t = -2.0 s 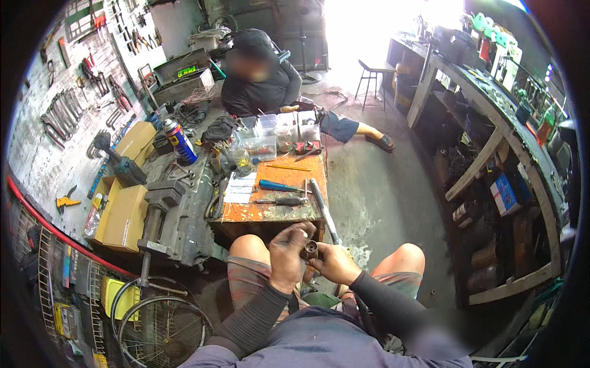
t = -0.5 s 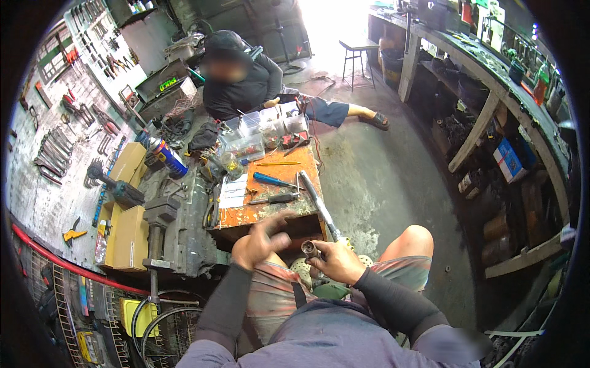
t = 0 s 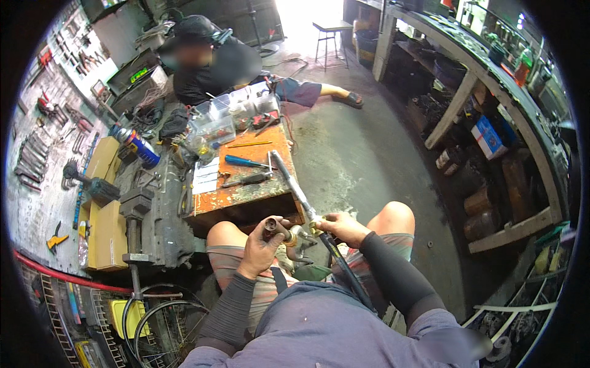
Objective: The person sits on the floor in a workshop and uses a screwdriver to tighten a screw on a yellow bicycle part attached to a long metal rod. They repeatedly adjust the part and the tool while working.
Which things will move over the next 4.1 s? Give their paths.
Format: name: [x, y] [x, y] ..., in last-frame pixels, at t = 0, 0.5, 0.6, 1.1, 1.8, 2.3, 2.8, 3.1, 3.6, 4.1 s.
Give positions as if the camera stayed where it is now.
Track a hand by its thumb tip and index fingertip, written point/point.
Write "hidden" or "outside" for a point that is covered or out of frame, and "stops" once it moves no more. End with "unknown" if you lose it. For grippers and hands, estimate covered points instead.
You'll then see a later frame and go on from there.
bicycle handlebar with yellow-gold stem: [318, 228] [360, 207] [370, 199] [331, 190] [323, 203] [336, 202] [338, 202] [335, 201] [324, 202] [318, 200]
bicycle fork with metal steerer tube: [289, 238] [294, 235] [301, 233] [307, 237] [305, 233] [313, 238] [313, 239] [313, 240] hidden hidden
left hand: [284, 235]/[281, 218] [294, 223]/[289, 208] [306, 216]/[300, 200] [312, 203]/[307, 190] [296, 204]/[309, 189] [311, 204]/[315, 201] [308, 203]/[311, 205] [309, 202]/[314, 205] [331, 224]/[324, 193] [306, 197]/[308, 192]
right hand: [316, 223]/[317, 223] [364, 194]/[348, 194] [373, 180]/[353, 183] [339, 168]/[326, 178] [323, 184]/[320, 193] [323, 195]/[319, 201] [322, 197]/[314, 203] [324, 195]/[318, 200] [329, 197]/[326, 195] [315, 191]/[318, 191]

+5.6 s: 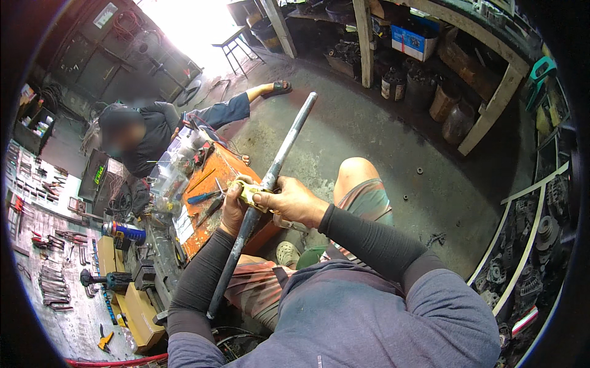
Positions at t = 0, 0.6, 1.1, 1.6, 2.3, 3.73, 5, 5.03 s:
bicycle handlebar with yellow-gold stem: [259, 198] [262, 199] [272, 219] [314, 257] [326, 276] [326, 271] [313, 260] [309, 258]
bicycle fork with metal steerer tube: [287, 223] [275, 214] [279, 220] [284, 226] [289, 239] [284, 239] [276, 227] [277, 226]
black-grip T-handle screwdriver: [212, 208] [212, 208] [212, 208] [212, 208] [212, 208] [212, 208] [239, 171] [260, 172]
left hand: [234, 183]/[249, 179] [243, 177]/[261, 182] [252, 203]/[264, 198] [304, 255]/[306, 239] [320, 277]/[319, 255] [325, 270]/[322, 251] [302, 255]/[304, 242] [300, 254]/[303, 241]
right hand: [252, 198]/[258, 192] [266, 176]/[266, 195] [288, 221]/[291, 223] [315, 230]/[304, 221] [319, 256]/[310, 249] [293, 223]/[290, 216] [274, 161]/[258, 148] [291, 164]/[274, 151]

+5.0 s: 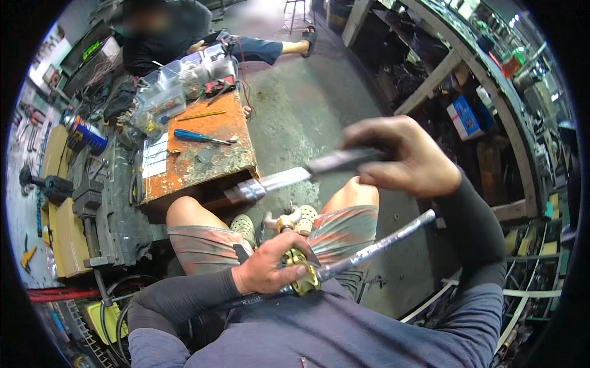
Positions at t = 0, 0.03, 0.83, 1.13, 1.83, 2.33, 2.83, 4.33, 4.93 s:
bicycle handlebar with yellow-gold stem: [312, 278] [309, 275] [308, 285] [306, 285] [306, 287] [294, 289] [296, 292] [296, 275] [293, 287]
bicycle fork with metal steerer tube: [286, 224] [287, 225] [299, 227] [298, 226] [297, 226] [286, 226] [282, 229] [286, 227] [284, 241]
black-grip T-handle screwdriver: [318, 167] [344, 186] [360, 239] [359, 241] [365, 254] [341, 239] [338, 246] [335, 260] [336, 283]
left hand: [305, 270]/[307, 253] [304, 269]/[306, 252] [297, 278]/[302, 260] [298, 279]/[301, 261] [299, 287]/[302, 268] [283, 285]/[288, 267] [288, 286]/[294, 268] [298, 295]/[301, 253] [281, 291]/[277, 280]
right hand: [358, 180]/[343, 149] [372, 194]/[358, 164] [376, 240]/[369, 228] [377, 243]/[367, 230] [387, 271]/[373, 247] [367, 245]/[349, 229] [361, 245]/[343, 231] [349, 279]/[347, 259] [346, 284]/[347, 275]

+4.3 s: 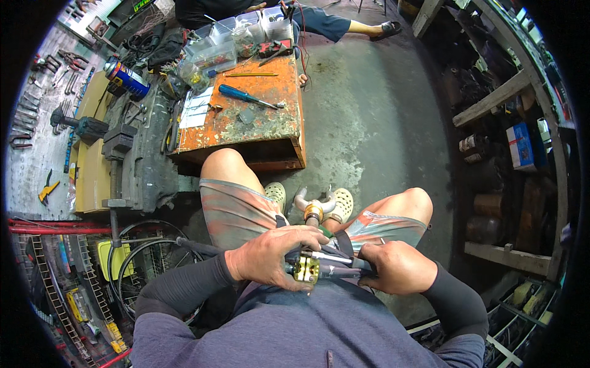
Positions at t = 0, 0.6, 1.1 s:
bicycle handlebar with yellow-gold stem: [309, 269] [302, 279] [302, 280]
bicycle fork with metal steerer tube: [313, 213] [307, 229] [307, 229]
black-grip T-handle screwdriver: [355, 263] [349, 286] [346, 287]
left hand: [305, 289]/[320, 246] [289, 280]/[287, 267] [291, 273]/[281, 271]
right hand: [362, 286]/[368, 264] [358, 290]/[362, 281] [358, 292]/[361, 280]

